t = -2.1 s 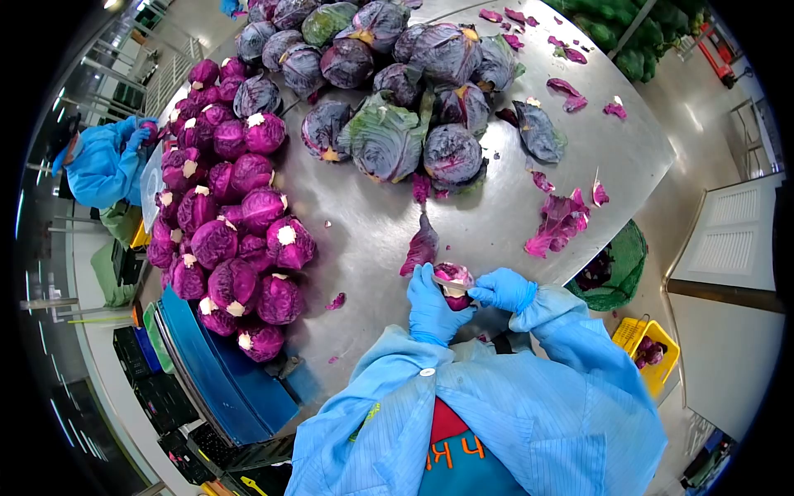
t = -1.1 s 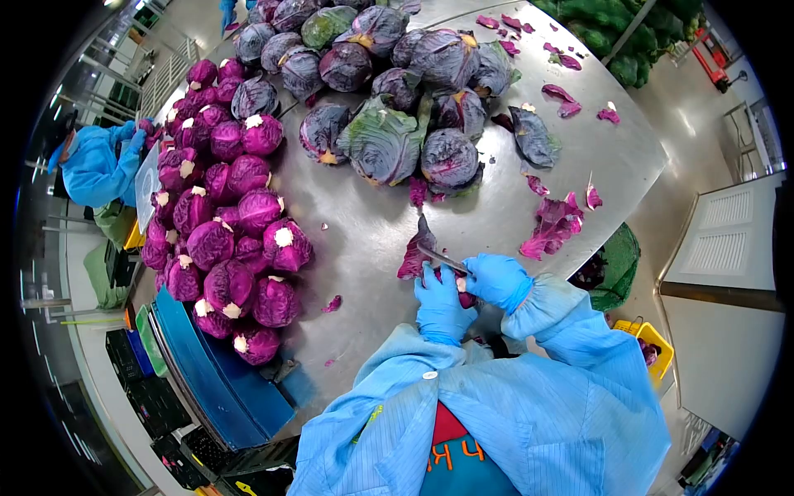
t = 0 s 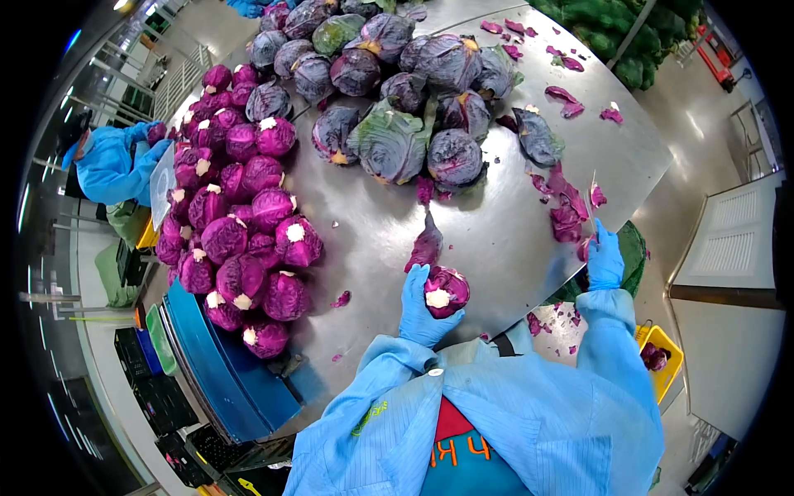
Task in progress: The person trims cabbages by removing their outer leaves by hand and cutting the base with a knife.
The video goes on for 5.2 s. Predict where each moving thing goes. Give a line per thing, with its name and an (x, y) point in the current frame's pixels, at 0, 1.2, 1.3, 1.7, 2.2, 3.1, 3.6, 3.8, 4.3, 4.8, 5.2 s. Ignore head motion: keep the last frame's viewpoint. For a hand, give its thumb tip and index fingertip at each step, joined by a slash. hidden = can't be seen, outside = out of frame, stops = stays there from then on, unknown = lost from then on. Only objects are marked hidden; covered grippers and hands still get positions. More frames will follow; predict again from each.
small red cabbage: (444, 291) (444, 298) (442, 293) (444, 290) (434, 315) (423, 310) (423, 316) (417, 307) (418, 291) stops
small knife: (593, 221) hidden hidden hidden hidden (435, 269) (468, 265) (524, 227) (440, 263) (445, 277) (433, 251)
purple leaf with white stem: (584, 249) (600, 243) stops
large magenta cabbage leaf: hidden hidden hidden hidden hidden (432, 283) (449, 272) (513, 209) (521, 179) stops
left hand: (459, 313)/(424, 267) (459, 317)/(426, 279) (459, 313)/(423, 274) (456, 315)/(428, 269) (438, 346)/(424, 290) (431, 317)/(399, 272) (428, 332)/(402, 282) (417, 305)/(406, 291) (400, 277)/(411, 273) (398, 277)/(408, 273) (404, 280)/(407, 276)
right hand: (589, 245)/(595, 226) (469, 293)/(474, 265) (454, 299)/(452, 272) (461, 280)/(458, 269) (451, 299)/(447, 271) (436, 299)/(438, 288) (473, 270)/(476, 267) (518, 246)/(530, 227) (439, 287)/(443, 277) (432, 283)/(442, 276) (432, 277)/(434, 268)

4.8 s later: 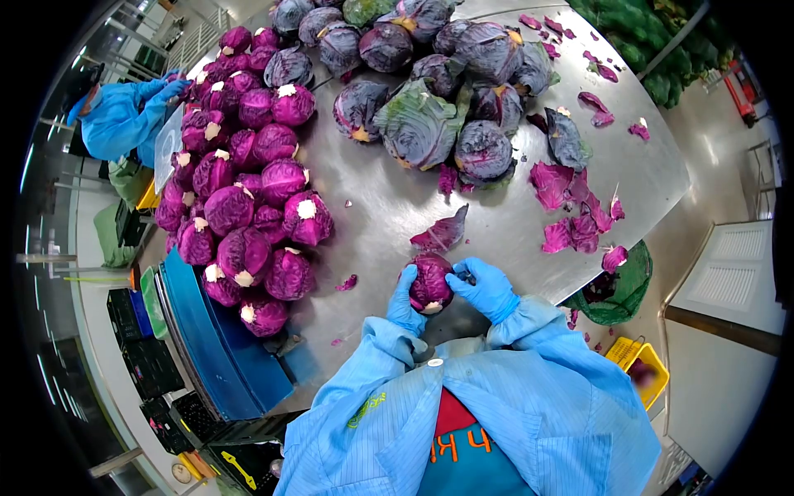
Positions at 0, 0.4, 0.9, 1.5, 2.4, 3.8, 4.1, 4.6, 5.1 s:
small red cabbage: (429, 284) (431, 283) (435, 284) (441, 284) (447, 297) (446, 287) stops
small knife: (462, 274) (453, 246) (447, 255) (464, 245) hidden hidden (485, 245) (478, 269) (478, 270)
narrow purple leaf scrap: hidden hidden hidden hidden hidden (499, 253) (522, 199) stops
left hand: (412, 268)/(421, 264) (418, 272)/(419, 266) (429, 272)/(424, 271) (443, 275)/(426, 271) (461, 310)/(423, 275) (458, 307)/(423, 267) (456, 313)/(422, 265) (468, 299)/(420, 262) (462, 299)/(420, 267)
right hand: (448, 279)/(458, 272) (448, 273)/(451, 263) (458, 275)/(466, 268) (456, 270)/(459, 261) (481, 280)/(487, 259) (505, 248)/(510, 238) (475, 276)/(476, 255) (471, 274)/(470, 261) (469, 278)/(465, 262)

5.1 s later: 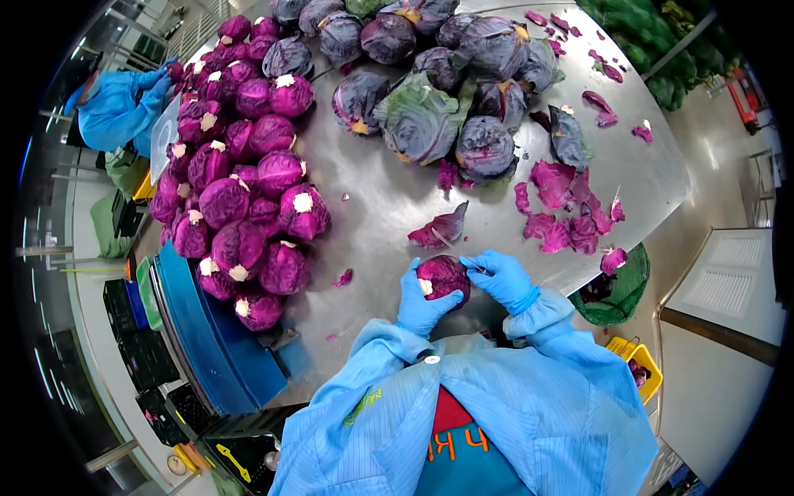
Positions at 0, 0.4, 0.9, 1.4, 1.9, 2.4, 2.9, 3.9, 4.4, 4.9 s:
small red cabbage: (442, 281) (445, 280) (456, 292) (460, 293) (457, 284) (462, 273) (464, 269) (470, 265) (456, 286) (459, 281)
small knife: (476, 269) (478, 263) (481, 246) (476, 257) (470, 267) (465, 278) (462, 264) (472, 246) (469, 250) (467, 255)
crinkled purple cabbage leaf: hidden hidden hidden (484, 274) (530, 250) (530, 250) (530, 250) (530, 250) hidden hidden
left hand: (460, 297)/(417, 263) (465, 296)/(420, 260) (471, 317)/(439, 267) (475, 319)/(450, 268) (468, 311)/(436, 258) (480, 298)/(437, 248) (484, 294)/(442, 242) (485, 283)/(466, 242) (465, 307)/(460, 255) (478, 297)/(444, 259)
right hand: (467, 277)/(464, 260) (472, 272)/(472, 261) (475, 276)/(474, 260) (496, 266)/(502, 264) (479, 276)/(482, 287) (477, 291)/(486, 292) (470, 276)/(487, 282) (479, 276)/(481, 259) (532, 243)/(532, 232) (464, 296)/(471, 264)

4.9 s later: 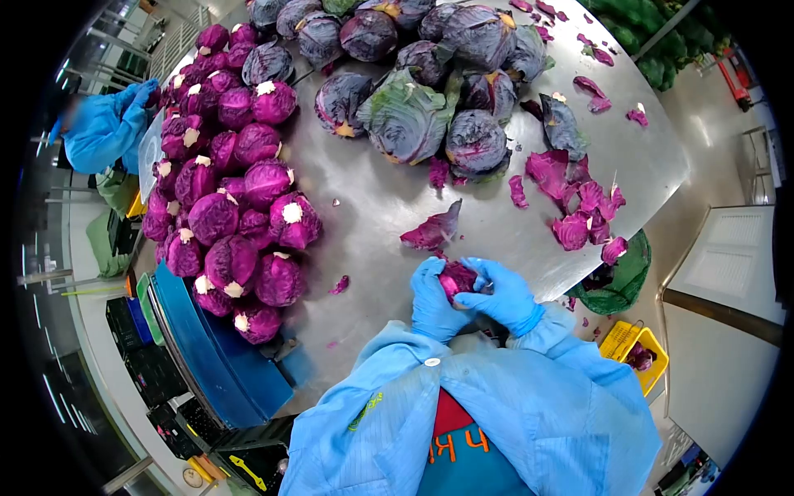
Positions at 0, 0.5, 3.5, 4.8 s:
small red cabbage: (457, 284) (464, 285) hidden (425, 285)
left hand: (477, 298)/(440, 262) (476, 298)/(454, 266) (444, 281)/(414, 243) (437, 313)/(424, 280)
right hand: (462, 299)/(468, 265) (477, 293)/(474, 269) (464, 246)/(472, 245) (455, 252)/(439, 242)

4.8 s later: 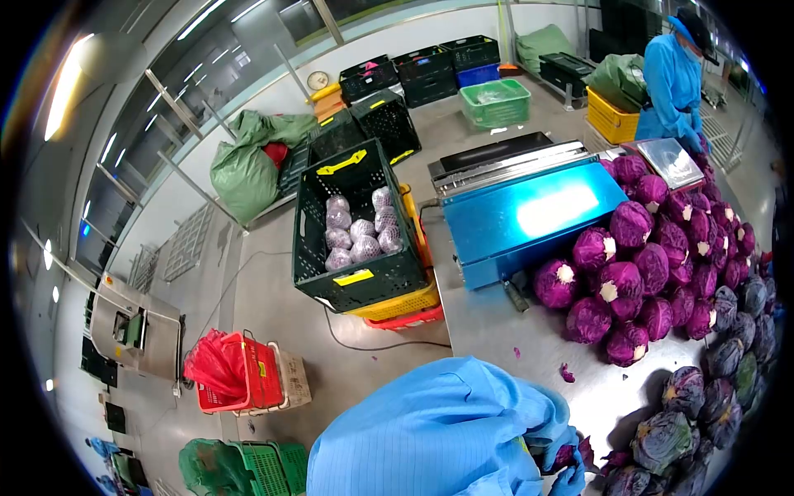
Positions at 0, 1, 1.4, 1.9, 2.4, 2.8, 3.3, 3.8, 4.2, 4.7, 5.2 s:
small red cabbage: (564, 456) (576, 481) (558, 465) (561, 481) (563, 479) (561, 470) (560, 470) (559, 470) (559, 472) (544, 460) (546, 458)
small knife: hidden outside hidden hidden hidden hidden (560, 471) (569, 473) (583, 473) (575, 473) (566, 473)
left hand: (541, 464)/(564, 454) (570, 484)/(591, 465) (574, 444)/(564, 464) (537, 493)/(586, 471) (541, 488)/(588, 468) (540, 482)/(584, 453) (538, 484)/(582, 454) (540, 486)/(581, 452) (539, 483)/(579, 453) (522, 465)/(561, 441) (545, 465)/(559, 435)
right hand: (567, 471)/(577, 459) outside/(587, 492) (565, 493)/(573, 489) outside/(535, 493) (547, 494)/outside (557, 494)/(542, 492) (551, 483)/(539, 484) (559, 480)/(545, 486) (565, 479)/(568, 478) outside (555, 470)/(565, 465)

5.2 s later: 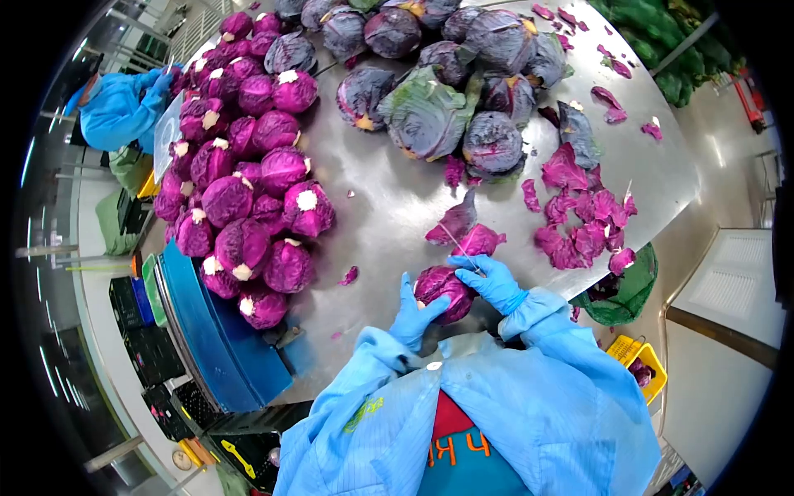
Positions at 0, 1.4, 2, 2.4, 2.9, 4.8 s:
small red cabbage: (443, 294) (463, 260) (464, 267) (462, 260) (462, 259) (446, 269)
small knife: (466, 255) (493, 238) (470, 276) (463, 259) (463, 253) (482, 217)
left hand: (446, 303)/(418, 274) (486, 280)/(432, 246) (486, 287)/(440, 243) (483, 283)/(442, 242) (477, 275)/(450, 250) (456, 296)/(435, 241)
right hand: (459, 278)/(458, 257) (479, 264)/(489, 265) (480, 288)/(492, 286) (473, 274)/(490, 280) (472, 269)/(488, 271) (478, 230)/(471, 258)

